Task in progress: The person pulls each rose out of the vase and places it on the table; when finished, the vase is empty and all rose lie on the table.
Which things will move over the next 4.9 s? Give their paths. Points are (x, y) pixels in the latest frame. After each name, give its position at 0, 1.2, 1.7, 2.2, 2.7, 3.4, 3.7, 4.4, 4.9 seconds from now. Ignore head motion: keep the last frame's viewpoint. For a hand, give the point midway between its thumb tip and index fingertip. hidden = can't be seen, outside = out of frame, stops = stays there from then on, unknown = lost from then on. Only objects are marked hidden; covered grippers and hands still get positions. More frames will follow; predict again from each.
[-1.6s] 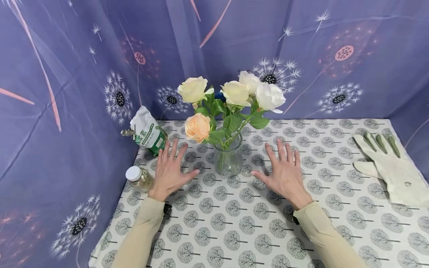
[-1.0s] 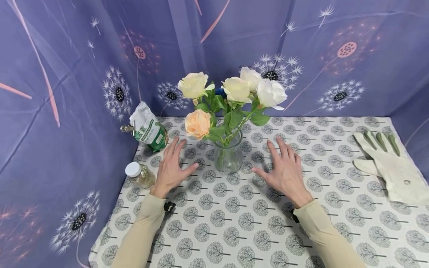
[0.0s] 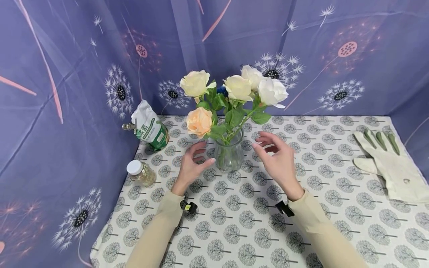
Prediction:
white rose: (259, 108) (258, 107) (257, 105) (261, 104) (268, 99) (285, 90) (303, 82) (358, 72) (378, 82)
left hand: (211, 151) (226, 150) stops
right hand: (258, 139) (244, 123) (243, 120) (246, 118) (250, 113) (266, 103) (279, 94) (329, 80) (350, 93)

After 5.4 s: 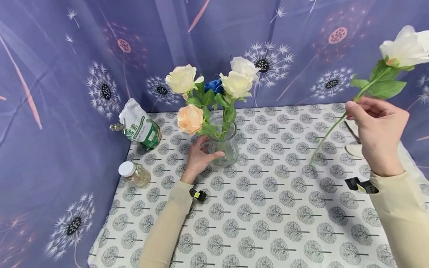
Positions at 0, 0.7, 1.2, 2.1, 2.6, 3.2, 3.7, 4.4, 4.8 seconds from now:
white rose: (367, 88) (344, 126) (333, 136) (332, 139) (329, 137) stops
right hand: (352, 101) (335, 130) (332, 139) (333, 142) (332, 142) (337, 136) (317, 130) (276, 127) (256, 126)

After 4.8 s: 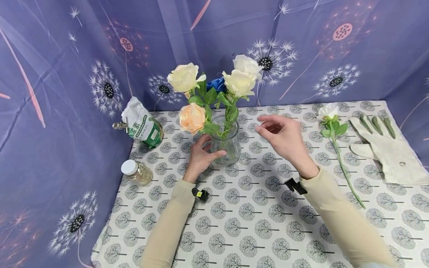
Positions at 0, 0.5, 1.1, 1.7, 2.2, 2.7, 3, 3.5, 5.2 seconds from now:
pale yellow rose: (233, 105) (233, 105) (233, 105) (233, 105) (236, 101) (240, 96) (247, 89) (262, 79) (335, 72)
right hand: (258, 125) (240, 118) (236, 115) (235, 114) (238, 113) (242, 105) (248, 98) (261, 88) (338, 73)

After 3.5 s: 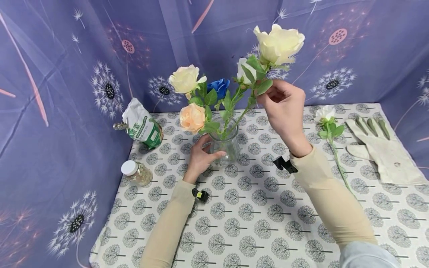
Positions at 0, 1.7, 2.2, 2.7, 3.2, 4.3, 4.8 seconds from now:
pale yellow rose: (261, 80) (332, 75) (331, 100) (324, 119) (318, 130) (314, 136) (314, 136)
right hand: (260, 89) (334, 76) (334, 100) (327, 115) (320, 125) (318, 132) (319, 130)

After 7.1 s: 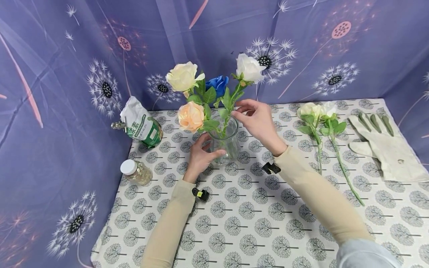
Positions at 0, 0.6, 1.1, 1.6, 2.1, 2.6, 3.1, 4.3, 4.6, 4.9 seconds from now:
white rose: (238, 89) (235, 89) (235, 89) (240, 88) (244, 83) (251, 78) (244, 78) (248, 64) (255, 56) (262, 48)
right hand: (235, 109) (230, 109) (229, 108) (231, 105) (236, 97) (241, 89) (235, 93) (239, 76) (247, 69) (253, 60)

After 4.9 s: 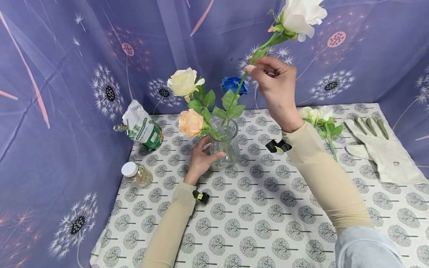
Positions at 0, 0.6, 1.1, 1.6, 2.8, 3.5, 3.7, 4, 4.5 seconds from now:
white rose: (259, 54) (281, 38) (314, 29) (326, 53) (302, 123) (294, 135) (293, 136) stops
right hand: (250, 66) (273, 46) (303, 38) (312, 63) (300, 124) (295, 136) (295, 137) stops

